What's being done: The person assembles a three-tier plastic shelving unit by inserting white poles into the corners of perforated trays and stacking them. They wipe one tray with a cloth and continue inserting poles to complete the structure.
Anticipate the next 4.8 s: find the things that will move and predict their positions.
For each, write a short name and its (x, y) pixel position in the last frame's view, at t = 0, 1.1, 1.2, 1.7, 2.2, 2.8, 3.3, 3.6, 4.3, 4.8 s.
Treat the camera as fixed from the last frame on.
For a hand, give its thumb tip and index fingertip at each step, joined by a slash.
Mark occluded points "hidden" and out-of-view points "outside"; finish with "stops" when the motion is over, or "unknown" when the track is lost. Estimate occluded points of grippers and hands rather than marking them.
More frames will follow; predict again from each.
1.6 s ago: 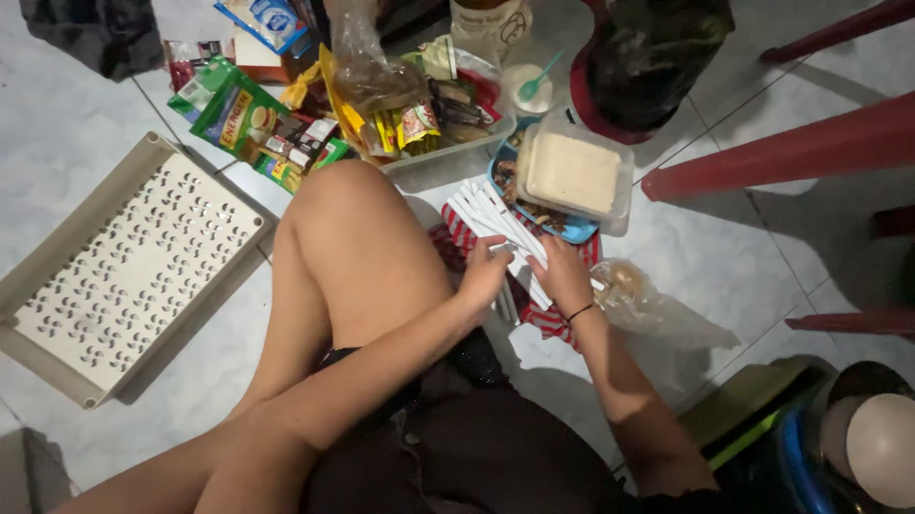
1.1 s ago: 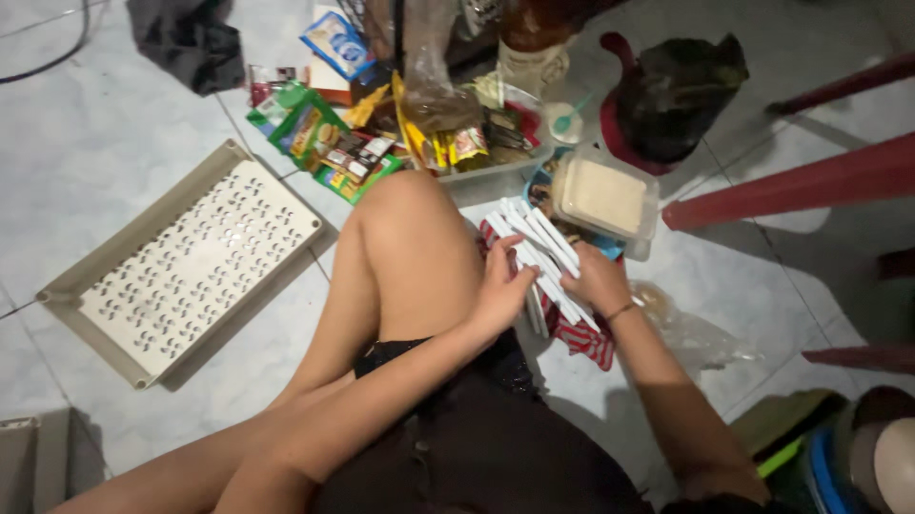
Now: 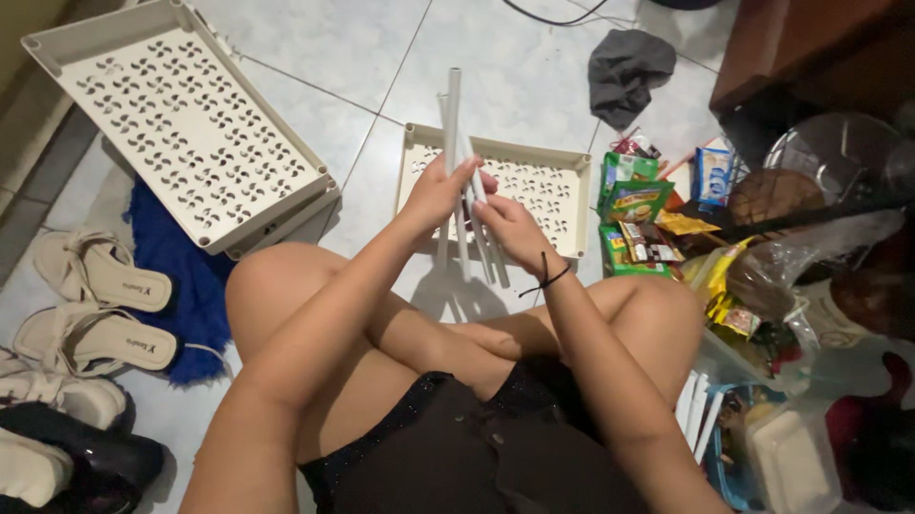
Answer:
cream perforated tray: (503, 193) (503, 193) (503, 193) (503, 193) (503, 193) (469, 196) (464, 183) stops
white plastic pole: hidden (657, 121) (657, 117) (641, 124) (643, 99) (656, 99) (627, 108) (658, 102) (644, 99) (637, 116)
white plastic pole: (460, 174) (461, 145) (460, 145) (455, 134) (512, 127) (540, 139) (528, 139) stops
left hand: (471, 161)/(478, 168) (478, 135)/(484, 134) (478, 134)/(484, 134) (475, 126)/(480, 125) (535, 127)/(542, 130) (552, 139)/(545, 141) (549, 135)/(543, 136) (554, 129)/(540, 135) (554, 132)/(543, 138) (553, 139)/(542, 139)
right hand: (477, 204)/(468, 214) (627, 126)/(628, 128) (626, 123)/(628, 125) (612, 129)/(614, 131) (630, 95)/(623, 105) (645, 90)/(634, 120) (599, 110)/(597, 135) (631, 103)/(625, 130) (621, 99)/(615, 127) (615, 106)/(606, 129)

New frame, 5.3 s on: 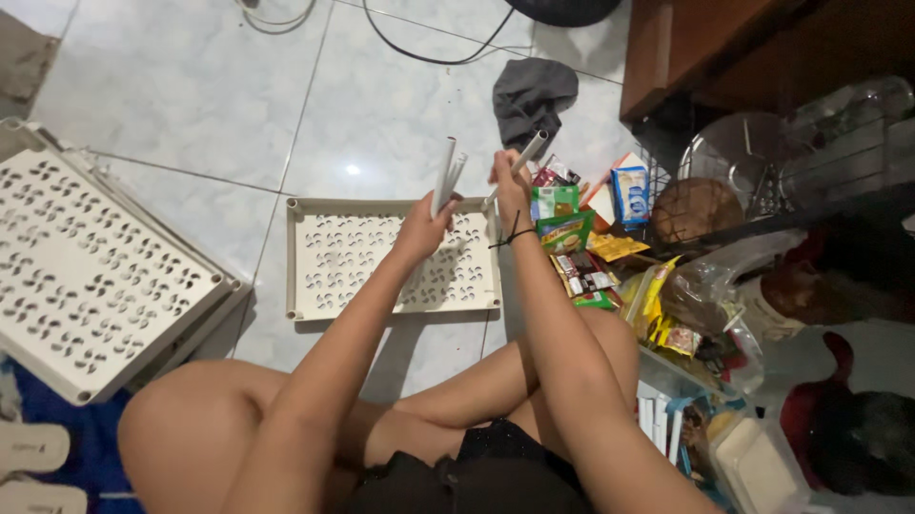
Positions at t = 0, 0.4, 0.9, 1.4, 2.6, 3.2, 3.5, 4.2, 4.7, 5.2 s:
cream perforated tray: (389, 258) (389, 258) (394, 251) (395, 241) (392, 237) (395, 253) (395, 253) (395, 253) (386, 254) (405, 234)
white plastic pole: (516, 166) (518, 145) stops
white plastic pole: hidden (490, 239) (574, 272) (563, 270) (529, 274) (546, 272) stops
white plastic pole: hidden hidden hidden hidden hidden hidden (323, 241) (276, 291) (268, 321) (308, 300)
white plastic pole: (440, 200) (462, 255) (450, 277) (443, 286) (437, 290) (401, 275) (307, 254) (266, 197) (294, 229) (314, 254)
left hand: (455, 205)/(458, 202) (489, 256)/(497, 262) (462, 285)/(464, 273) (468, 296)/(459, 291) (469, 292)/(462, 287) (415, 295)/(430, 293) (312, 276)/(323, 257) (257, 207)/(273, 205) (285, 242)/(273, 228) (320, 247)/(311, 250)
right hand: (499, 155)/(499, 165) (499, 241)/(487, 247) (607, 236)/(592, 259) (580, 241)/(573, 266) (524, 252)/(524, 276) (430, 296)/(431, 260) (317, 239)/(302, 225) (253, 275)/(278, 296) (229, 333)/(260, 343) (268, 309)/(306, 317)

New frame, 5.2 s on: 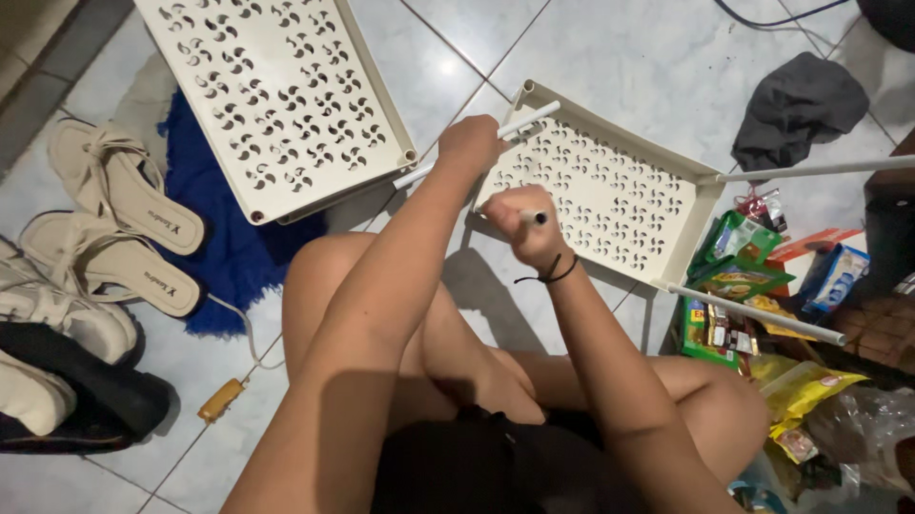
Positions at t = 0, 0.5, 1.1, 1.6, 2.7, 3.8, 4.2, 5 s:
cream perforated tray: (598, 190) (596, 196) (635, 239) (615, 197) (613, 194) (603, 218) stops
white plastic pole: (479, 144) (475, 144) (578, 38) (655, 29) (593, 34) (587, 70) stops
left hand: (506, 147)/(493, 143) (502, 149)/(487, 145) (578, 73)/(575, 83) (538, 124)/(527, 80) (532, 97)/(542, 76) (522, 87)/(526, 52) (626, 134)/(602, 107) (743, 244)/(763, 178)
right hand: (493, 204)/(505, 229) (484, 201)/(491, 222) (635, 119)/(644, 73) outside/(695, 9) outside/(599, 33) (733, 200)/(756, 173) (841, 272)/(835, 263) outside

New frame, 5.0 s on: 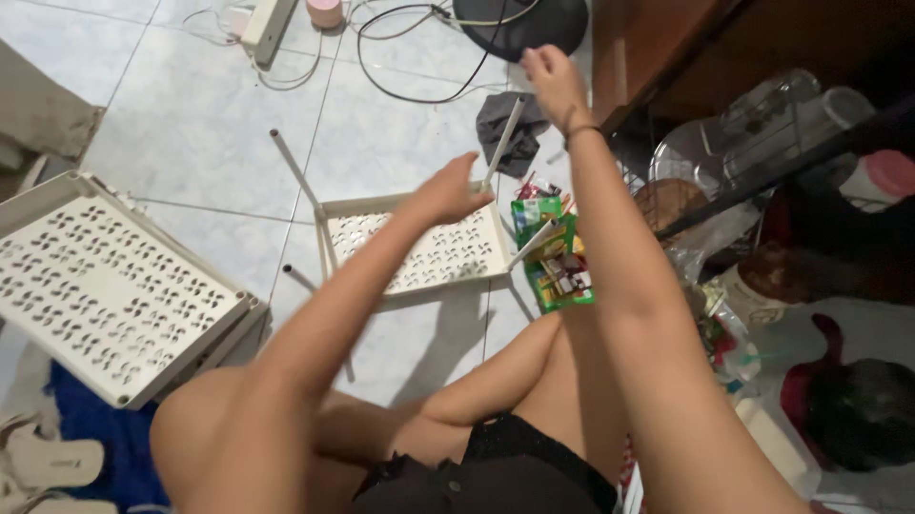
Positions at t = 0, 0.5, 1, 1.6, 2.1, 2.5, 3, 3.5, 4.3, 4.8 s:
cream perforated tray: (103, 288) (103, 288) (103, 288) (103, 288) (148, 289) (111, 282) (182, 177) (398, 220) (399, 132) (415, 149)
left hand: (490, 197)/(472, 154) (543, 116)/(544, 114) (539, 138)/(537, 118) (217, 253)/(195, 219) (129, 346)/(98, 348) (72, 357)/(47, 349) (32, 252)/(38, 224) (272, 207)/(292, 181) (215, 171)/(234, 156) (260, 185)/(266, 172)
right hand: (529, 54)/(530, 70) (492, 68)/(494, 90) (492, 89)/(499, 107) (477, 76)/(482, 71) (126, 296)/(111, 278) (204, 282)/(196, 255) (301, 77)/outside (541, 158)/(513, 115) (563, 152)/(556, 118) (557, 168)/(556, 140)

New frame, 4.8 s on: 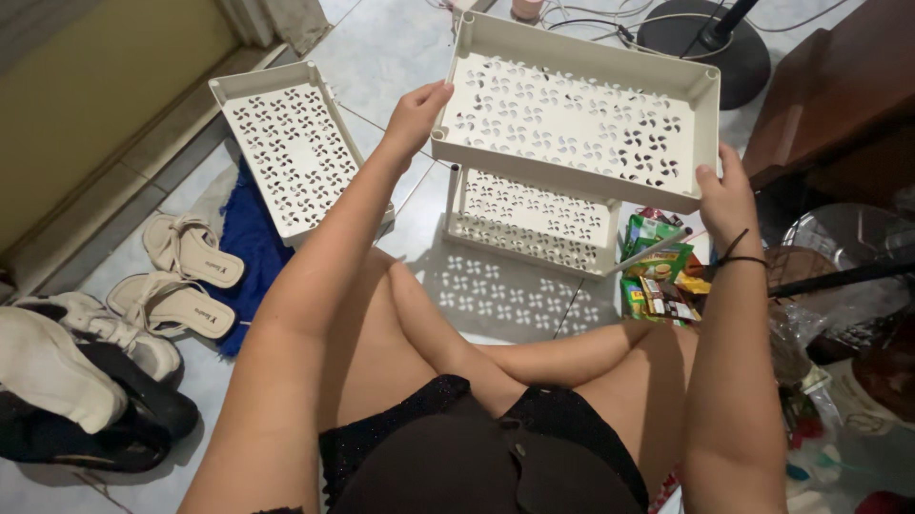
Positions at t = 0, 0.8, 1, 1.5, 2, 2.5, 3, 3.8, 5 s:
cream perforated tray: (575, 114) (579, 131) (583, 128) (580, 133) (588, 128) (574, 110) (541, 83) (533, 95) (589, 110)
white plastic pole: (452, 197) (452, 197) (452, 197) (452, 197) (452, 197) (446, 168) (440, 173) (450, 169) (443, 167)
left hand: (448, 88)/(450, 86) (458, 103)/(458, 100) (459, 101)/(461, 98) (459, 103)/(460, 101) (428, 131)/(450, 132) (437, 169)/(455, 164) (462, 149)/(466, 154) (459, 138)/(470, 145) (512, 118)/(484, 101)
right hand: (703, 171)/(710, 148) (703, 180)/(709, 157) (707, 178)/(715, 153) (702, 184)/(711, 159) (707, 177)/(712, 157) (462, 158)/(446, 107) (475, 143)/(455, 103) (521, 132)/(509, 120) (716, 219)/(746, 190)

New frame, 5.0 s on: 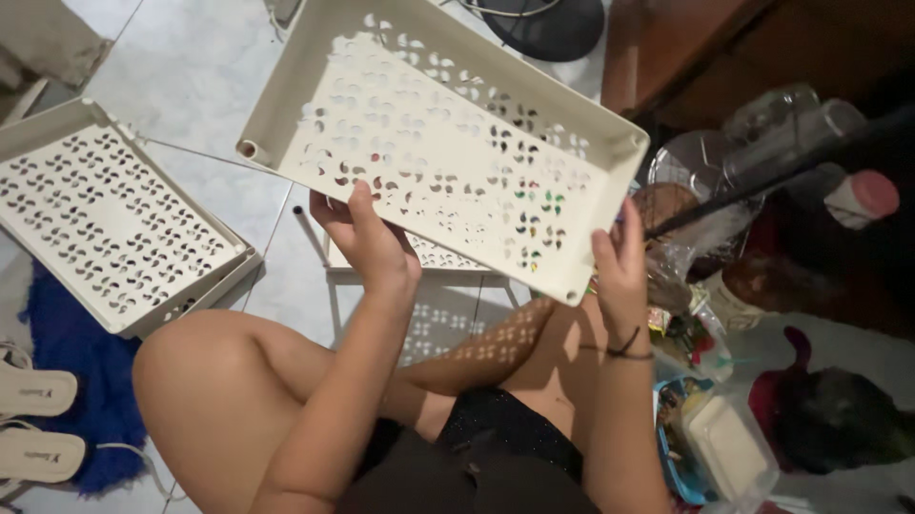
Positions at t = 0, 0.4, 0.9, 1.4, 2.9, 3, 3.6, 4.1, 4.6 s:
cream perforated tray: (446, 143) (430, 145) (431, 149) (427, 155) (478, 150) (477, 150) (471, 144) (452, 142) (440, 136)
white plastic pole: (533, 258) (533, 258) (533, 258) (533, 258) (546, 251) (547, 252) (545, 256) (553, 262) hidden
left hand: (360, 189)/(325, 173) (374, 186)/(343, 189) (373, 189)/(347, 193) (521, 283)/(525, 295) (556, 243)/(571, 228) (556, 243)/(569, 228) (540, 248)/(552, 231) (537, 249)/(541, 232) (468, 259)/(481, 246)
right hand: (595, 237)/(613, 200) (563, 175)/(564, 145) (560, 176)/(562, 148) (560, 176)/(561, 151) (550, 247)/(537, 240) (550, 247)/(535, 240) (540, 253)/(518, 239) (552, 216)/(527, 207) (531, 211)/(507, 216)

